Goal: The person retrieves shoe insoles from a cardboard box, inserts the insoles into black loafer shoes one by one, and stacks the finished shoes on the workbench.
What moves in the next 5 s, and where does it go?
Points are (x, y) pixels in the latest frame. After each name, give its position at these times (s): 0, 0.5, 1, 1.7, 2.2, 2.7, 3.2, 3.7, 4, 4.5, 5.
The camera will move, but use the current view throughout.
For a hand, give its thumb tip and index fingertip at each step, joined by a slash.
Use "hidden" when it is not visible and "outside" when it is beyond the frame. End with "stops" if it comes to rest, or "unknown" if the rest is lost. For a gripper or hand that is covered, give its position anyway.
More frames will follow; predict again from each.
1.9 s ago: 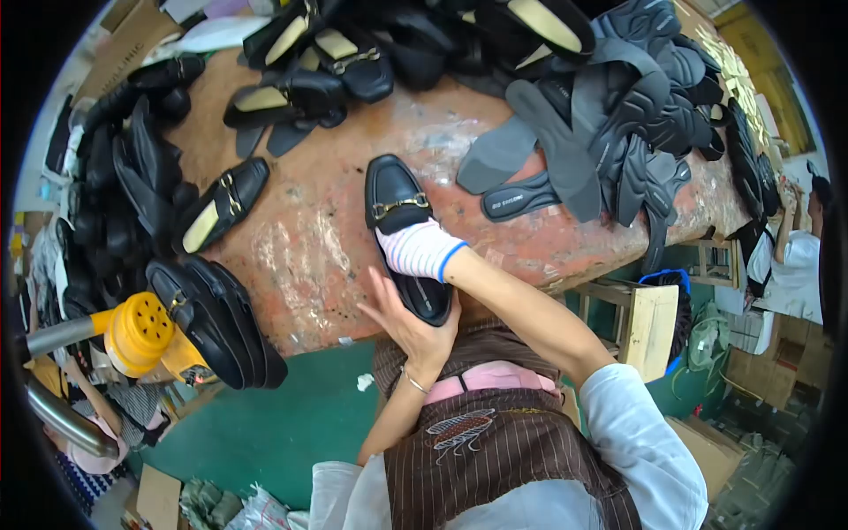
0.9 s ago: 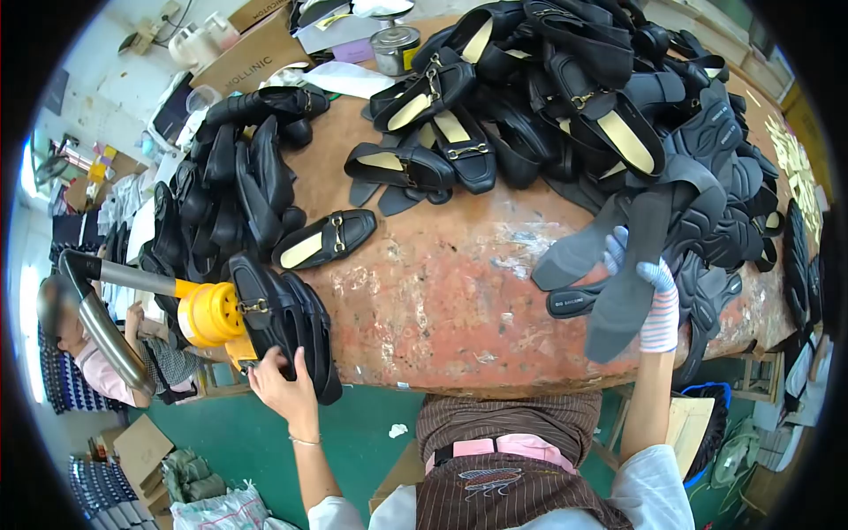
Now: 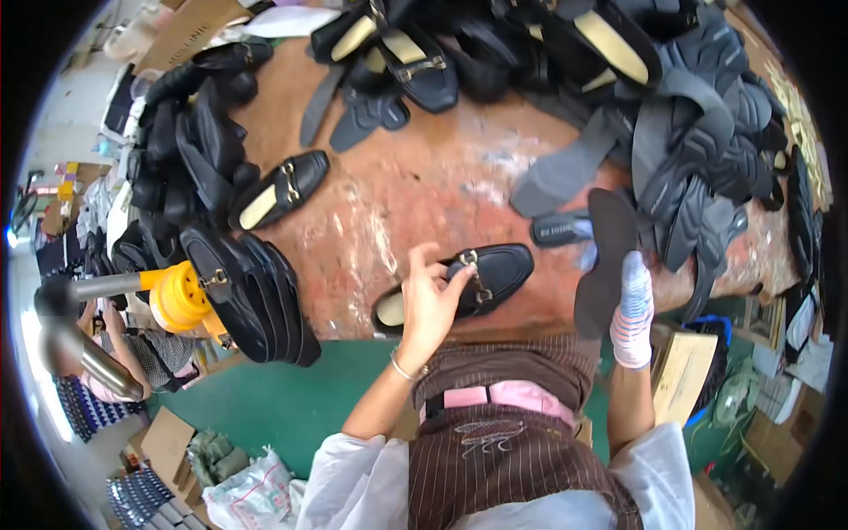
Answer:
black loafer with gold buckle: (457, 285) (460, 273) (445, 284) (444, 282) (456, 253) (453, 249) (456, 240) (465, 233) (464, 233) (445, 234) (213, 293)
dark grey insole: (606, 265) (540, 259) (458, 281) (453, 283) (467, 300) (462, 303) (467, 302) (472, 301) (475, 300) (442, 264) hidden
left hand: (467, 272)/(441, 251) (444, 313)/(419, 259) (422, 325)/(358, 275) (390, 308)/(382, 290) (432, 270)/(416, 225) (457, 279)/(436, 235) (502, 315)/(425, 281) (504, 303)/(425, 271) (504, 303)/(429, 268) (458, 312)/(445, 299) (264, 331)/(252, 334)
right hand: (631, 245)/(594, 225) (509, 289)/(497, 255) (413, 312)/(402, 301) (418, 319)/(408, 305) (482, 338)/(461, 301) (451, 252)/(442, 222) (446, 265)/(448, 240) (444, 234)/(441, 204) (441, 231)/(438, 208) (560, 185)/(564, 163) (560, 152)/(570, 128)

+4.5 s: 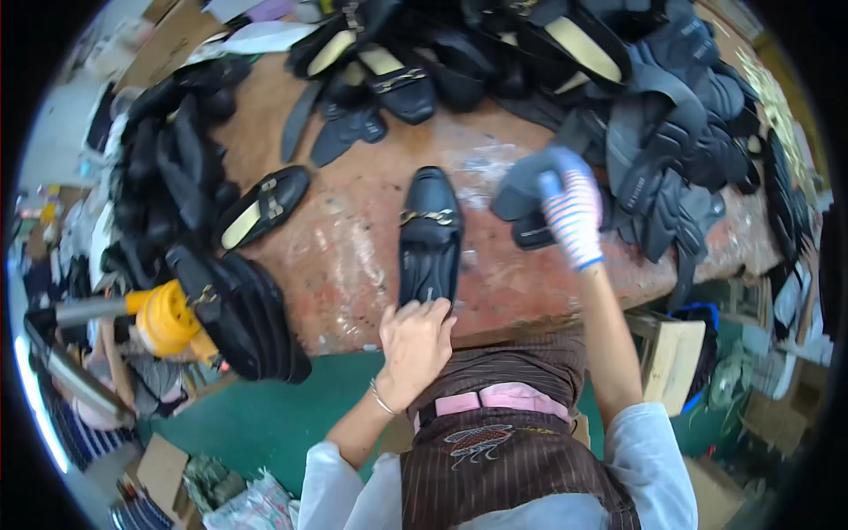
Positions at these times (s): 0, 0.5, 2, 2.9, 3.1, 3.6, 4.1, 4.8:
black loafer with gold buckle: (429, 241) (200, 314) (193, 314) stops
black loafer with gold buckle: hidden hidden hidden (431, 292) (423, 293) (424, 299) (425, 294) (445, 271)
black loafer with gold buckle: (396, 79) (396, 79) (345, 90) (345, 110) stops
dark grey insole: (537, 176) (531, 168) (585, 263) (608, 251) (524, 256) (434, 288) (431, 289) (442, 269)
left hand: (447, 317)/(434, 305) (254, 349)/(242, 353) (383, 138)/(368, 127) (414, 266)/(420, 240) (403, 305)/(374, 263) (394, 335)/(317, 292) (383, 332)/(336, 284) (441, 319)/(410, 274)
right hand: (538, 187)/(541, 165) (536, 154)/(545, 131) (631, 229)/(582, 214) (642, 234)/(591, 224) (543, 274)/(533, 234) (389, 323)/(379, 312) (382, 334)/(368, 325) (442, 259)/(441, 223)

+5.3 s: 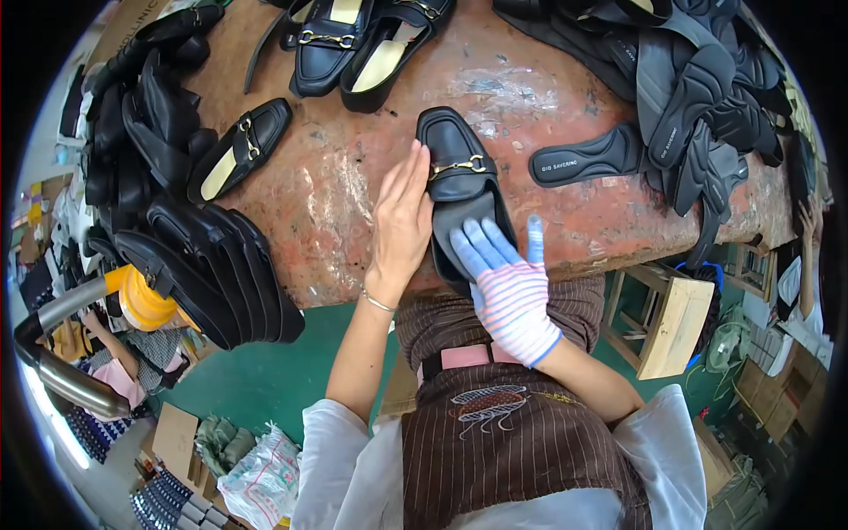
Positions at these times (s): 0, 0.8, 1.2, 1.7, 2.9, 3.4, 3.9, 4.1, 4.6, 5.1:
black loafer with gold buckle: (461, 192) (462, 182) (455, 186) (446, 189) (287, 237) stops
black loafer with gold buckle: hidden hidden hidden hidden (458, 113) (427, 151) (427, 151) (427, 151) (427, 151) (409, 218)
dark grey insole: (468, 228) (467, 258) (467, 271) (465, 258) hidden hidden hidden hidden hidden hidden
dark grey insole: hidden hidden hidden hidden hidden (617, 231) (706, 132) (663, 113) (784, 231) (494, 221)
bunch of dark grey insoles: (689, 106) (689, 106) (689, 106) (689, 106) (706, 73) (642, 96) (602, 114) (616, 103) (643, 80) (581, 114)
left hand: (420, 193)/(429, 146) (504, 271)/(438, 233) (508, 271)/(433, 232) (503, 264)/(437, 229) (477, 203)/(462, 182) (578, 150)/(541, 96) (510, 230)/(473, 162) (607, 226)/(586, 139) (622, 139)/(629, 87) (392, 282)/(368, 255)
right hand: (480, 277)/(462, 234) (451, 224)/(451, 182) (435, 201)/(432, 166) (426, 178)/(417, 152) (681, 145)/(670, 94) (614, 213)/(610, 187) (763, 96)/(707, 26) (741, 62)/outside unknown

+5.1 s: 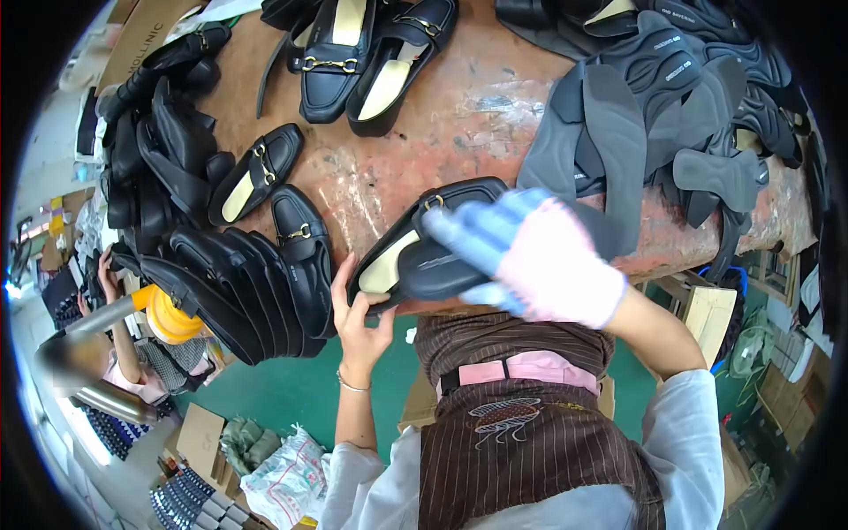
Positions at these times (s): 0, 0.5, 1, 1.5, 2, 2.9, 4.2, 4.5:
black loafer with gold buckle: (421, 241) (426, 242) (427, 243) (451, 229) (460, 210) (462, 201) (302, 265) (303, 265)
dark grey insole: (497, 254) (448, 243) (440, 240) (442, 232) (467, 257) hidden hidden hidden
dark grey insole: (617, 148) (617, 148) (617, 148) (617, 148) (617, 148) (617, 148) (677, 161) (659, 182)
left hand: (406, 304)/(382, 279) (423, 300)/(315, 280) (390, 297)/(355, 261) (435, 289)/(401, 251) (424, 214)/(412, 170) (503, 279)/(413, 259) (328, 325)/(310, 329) (400, 149)/(372, 121)
right hand: (479, 284)/(457, 219) (396, 291)/(383, 279) (391, 305)/(368, 291) (429, 200)/(419, 159) (454, 256)/(448, 232) (442, 221)/(445, 195) (676, 155)/(662, 128) (709, 116)/(669, 96)

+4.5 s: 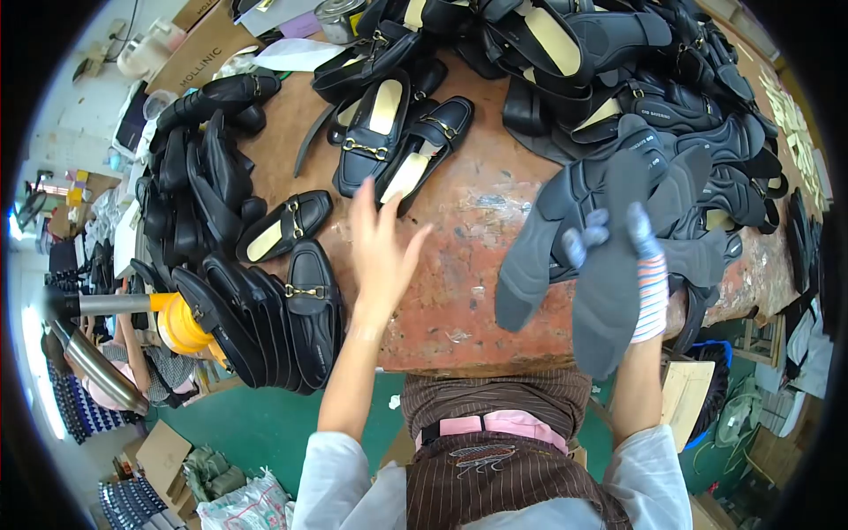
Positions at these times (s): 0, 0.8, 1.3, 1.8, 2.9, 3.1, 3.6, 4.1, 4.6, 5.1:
black loafer with gold buckle: (425, 151) (437, 319) (437, 316) (437, 311) (450, 273) (445, 270) (432, 271) (440, 275) (423, 261) (296, 298)
dark grey insole: (610, 268) (454, 308) (443, 314) (438, 314) (446, 345) hidden hidden hidden hidden hidden
left hand: (413, 233)/(395, 208) (416, 345)/(333, 321) (413, 358)/(332, 318) (383, 343)/(370, 325) (471, 339)/(407, 313) (471, 334)/(411, 308) (465, 339)/(421, 311) (475, 338)/(410, 309) (433, 348)/(411, 349) (338, 359)/(316, 372)
right hand: (649, 211)/(619, 200) (403, 346)/(391, 334) (391, 345)/(384, 334) (406, 349)/(403, 336) (419, 301)/(430, 289) (416, 303)/(430, 277) (408, 312)/(418, 279) (415, 290)/(418, 281) (646, 236)/(637, 212) (702, 197)/(701, 175)

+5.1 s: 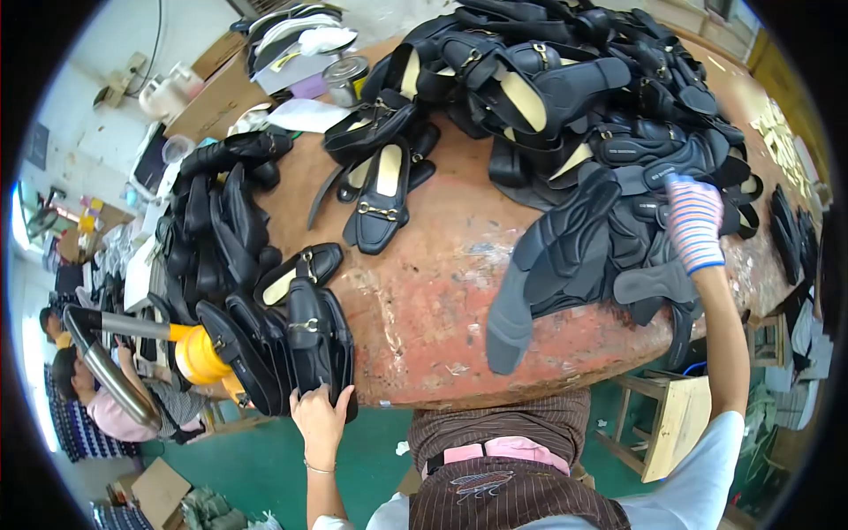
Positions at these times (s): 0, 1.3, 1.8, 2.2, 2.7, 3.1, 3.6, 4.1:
black loafer with gold buckle: (382, 196) (434, 343) (438, 350) (438, 348) (450, 338) (462, 328) (464, 320) (469, 309)
dark grey insole: hidden (501, 328) (444, 349) (443, 343) (445, 337) (454, 351) hidden hidden
left hand: (349, 390)/(328, 402) (433, 370)/(378, 340) (418, 380)/(341, 353) (400, 370)/(380, 343) (424, 373)/(411, 348) (435, 323)/(429, 289) (458, 376)/(426, 336) (490, 364)/(423, 341)
right hand: (667, 217)/(664, 197) (491, 351)/(486, 321) (410, 371)/(403, 361) (404, 385)/(394, 376) (447, 304)/(446, 283) (463, 387)/(454, 365) (447, 329)/(453, 318) (449, 323)/(456, 305)

